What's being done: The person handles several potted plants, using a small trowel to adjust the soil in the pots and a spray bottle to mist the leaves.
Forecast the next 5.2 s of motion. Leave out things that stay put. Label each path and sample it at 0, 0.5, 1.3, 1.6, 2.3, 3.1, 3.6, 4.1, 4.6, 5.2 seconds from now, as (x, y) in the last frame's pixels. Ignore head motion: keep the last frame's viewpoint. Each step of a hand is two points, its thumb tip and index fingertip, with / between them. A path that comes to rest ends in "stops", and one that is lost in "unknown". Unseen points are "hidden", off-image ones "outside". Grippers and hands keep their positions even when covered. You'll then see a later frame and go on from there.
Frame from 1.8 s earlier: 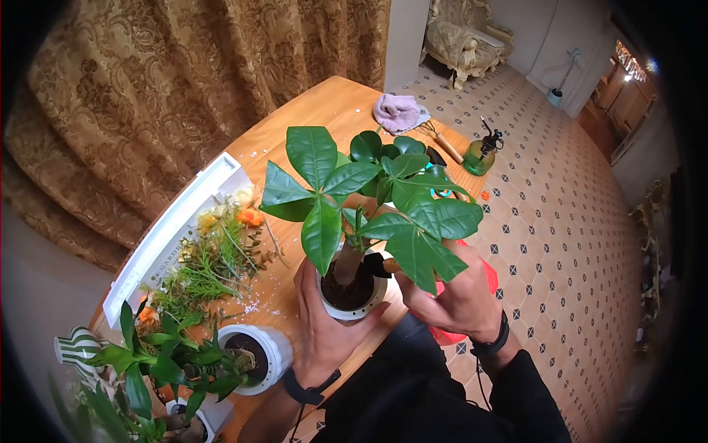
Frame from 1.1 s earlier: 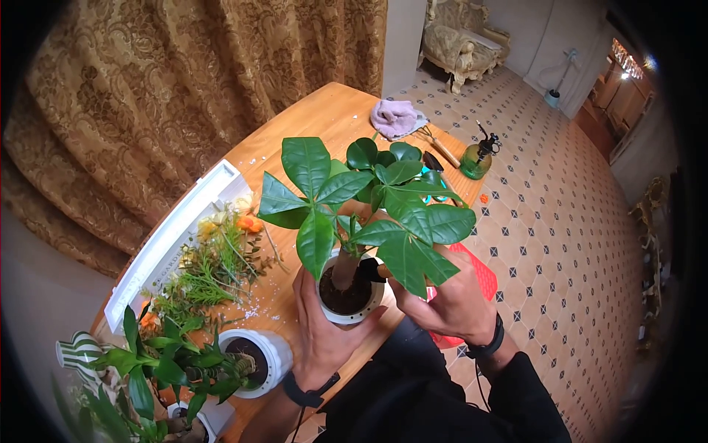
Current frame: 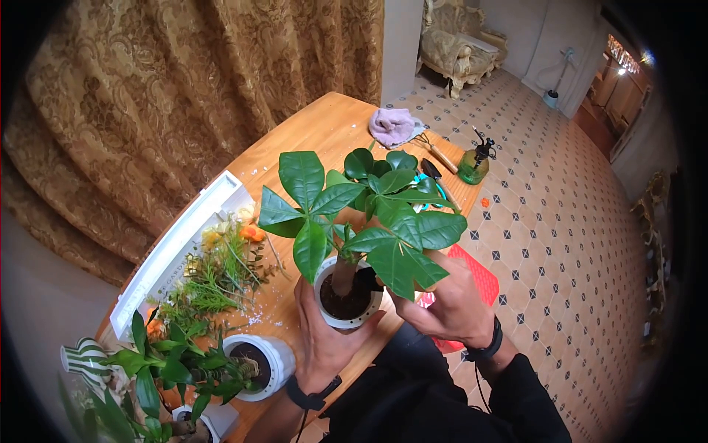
money tree in white pot: (345, 281) (344, 281) (345, 282) (345, 282) (344, 283) (313, 265) stops
small trowel with wooden handle: (384, 280) (412, 283) (378, 272) (380, 273) (426, 278) (473, 249) (438, 250) (406, 253) stops
left hand: (380, 313)/(322, 265) (373, 318)/(306, 267) (373, 317)/(313, 267) (374, 315)/(314, 265) (376, 315)/(316, 266) (347, 285)/(282, 258) (340, 282)/(275, 258) (348, 280)/(275, 260) (349, 281)/(272, 264) (339, 284)/(274, 261)
right hand: (397, 294)/(399, 272) (403, 290)/(405, 268) (396, 294)/(397, 272) (395, 292)/(396, 273) (429, 284)/(433, 267) (502, 239)/(490, 238) (464, 238)/(452, 241) (425, 240)/(417, 243) stops

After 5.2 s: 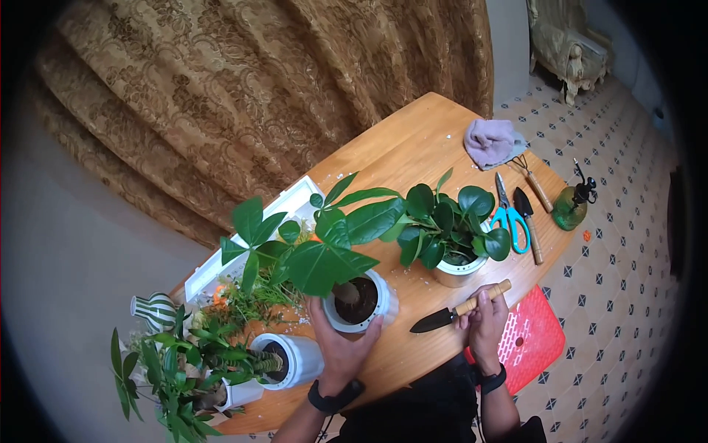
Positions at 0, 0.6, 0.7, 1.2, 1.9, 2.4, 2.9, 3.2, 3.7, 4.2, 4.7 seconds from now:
round-leaved plant in white pot: (454, 240) (454, 240) (454, 240) (447, 237) (446, 291) (451, 313) stops
small trowel with wooden handle: (461, 308) (480, 310) (498, 318) (556, 351) (523, 348) (483, 351) (479, 350) (482, 351) (461, 358) (471, 365) (476, 356)
left hand: (374, 319)/(317, 284) (430, 380)/(394, 343) (443, 365)/(407, 314) (475, 277)/(433, 228) (467, 324)/(463, 309) (469, 352)/(469, 337) (468, 356)/(466, 339) stops
right hand: (485, 292)/(477, 294) (509, 289)/(497, 296) (527, 299)/(515, 306) (591, 347)/(578, 344) (545, 358)/(558, 345) (476, 352)/(493, 351) (467, 353)/(485, 345) (474, 353)/(492, 349) (443, 369)/(463, 359) (458, 373)/(479, 365) (465, 358)/(482, 354)

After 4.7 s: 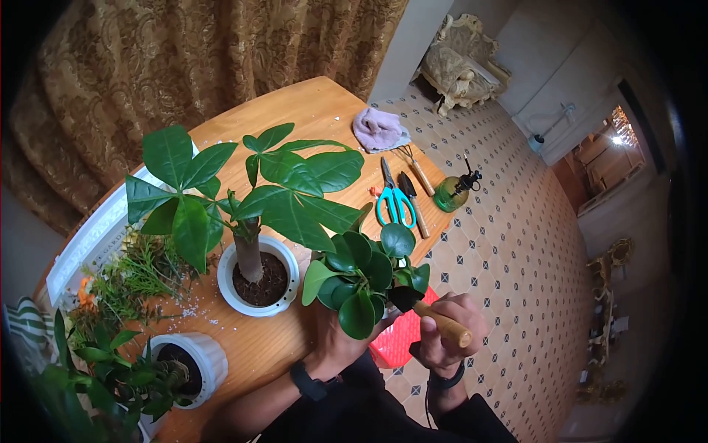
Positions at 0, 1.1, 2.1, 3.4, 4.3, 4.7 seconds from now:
round-leaved plant in white pot: (366, 278) (366, 277) (374, 275) (391, 279) (375, 275) (370, 274)
small trowel with wooden handle: (424, 310) (422, 314) (424, 321) (447, 324) (424, 307) (429, 310)
right hand: (413, 315)/(428, 307) (417, 322)/(439, 311) (407, 332)/(433, 322) (434, 331)/(451, 319) (413, 315)/(429, 305) (417, 315)/(434, 306)

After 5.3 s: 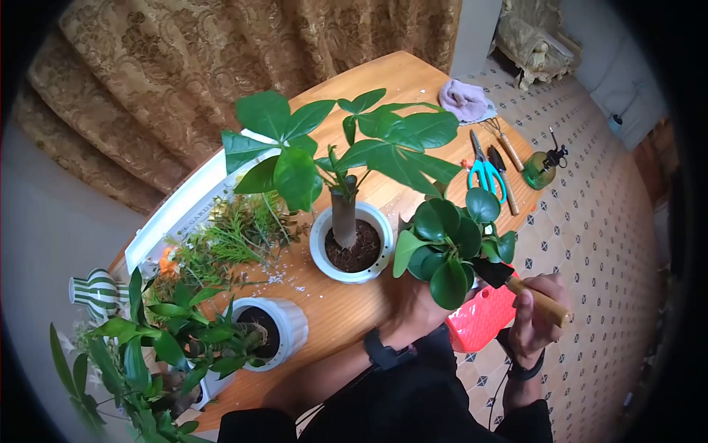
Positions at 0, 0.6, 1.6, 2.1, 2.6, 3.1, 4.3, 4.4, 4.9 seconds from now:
round-leaved plant in white pot: (457, 245) (452, 246) (453, 245) (458, 235) (467, 222) (465, 190) (446, 158) stops
small trowel with wooden handle: (517, 286) (512, 289) (516, 286) (542, 298) (559, 287) (557, 289) (541, 247) (527, 237) (483, 204)
left hand: (471, 285)/(472, 269) (473, 286)/(474, 274) (476, 288)/(477, 273) (481, 288)/(479, 265) (484, 268)/(459, 232) (482, 234)/(455, 199) (436, 312)/(427, 298) stops
right hand: (518, 290)/(528, 283) (501, 293)/(521, 285) (502, 289)/(521, 284) (544, 301)/(543, 295) (583, 293)/(569, 287) (579, 292)/(567, 289) (552, 266)/(552, 253) (536, 252)/(546, 237) (489, 222)/(487, 195)

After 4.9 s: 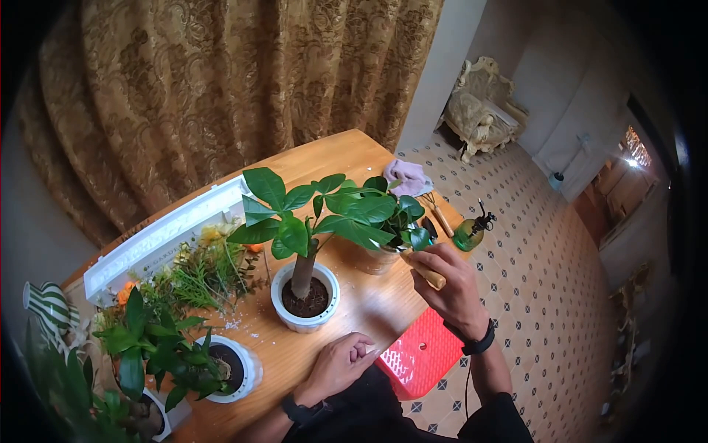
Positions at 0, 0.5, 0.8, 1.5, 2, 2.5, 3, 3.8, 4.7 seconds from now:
small trowel with wooden handle: (413, 261) (413, 263) (439, 257) (364, 301) (362, 316) (349, 308) (349, 296) (357, 292) (344, 312)
right hand: (418, 275)/(416, 254) (424, 279)/(416, 258) (447, 267)/(449, 252) (372, 314)/(379, 299) (364, 330)/(374, 314) (363, 304)/(379, 313) (364, 283)/(377, 296) (382, 278)/(385, 288) (359, 330)/(359, 312)

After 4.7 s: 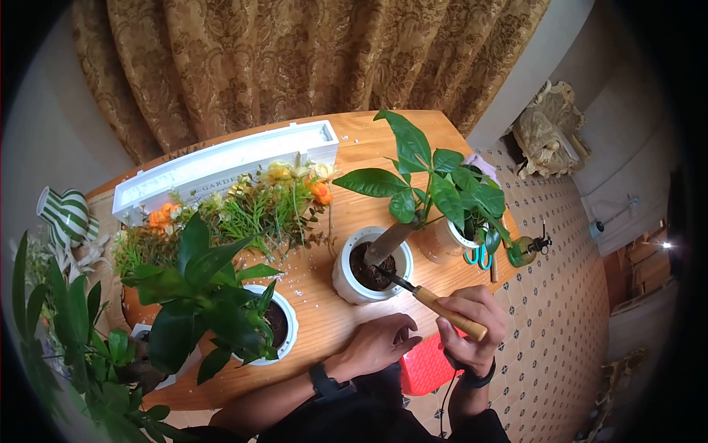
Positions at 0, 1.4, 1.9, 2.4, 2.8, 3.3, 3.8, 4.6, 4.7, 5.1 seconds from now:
small trowel with wooden handle: (425, 296) (429, 294) (478, 302) (437, 289) (450, 283) (486, 302) (524, 314) (519, 262) (522, 255) (505, 254)
left hand: (418, 341)/(411, 330) (419, 340)/(410, 330) (423, 342)/(414, 332) (417, 339)/(412, 330) (418, 338)/(413, 328) (419, 342)/(414, 330) (417, 342)/(409, 343) (366, 330)/(325, 293) (366, 328)/(322, 289) (378, 307)/(325, 249)
right hand: (433, 318)/(443, 300) (436, 317)/(453, 302) (517, 299)/(506, 299) (466, 282)/(469, 294) (482, 278)/(478, 290) (521, 315)/(510, 302) (537, 328)/(534, 321) (521, 274)/(520, 269) (525, 268)/(523, 262) (509, 266)/(511, 263)

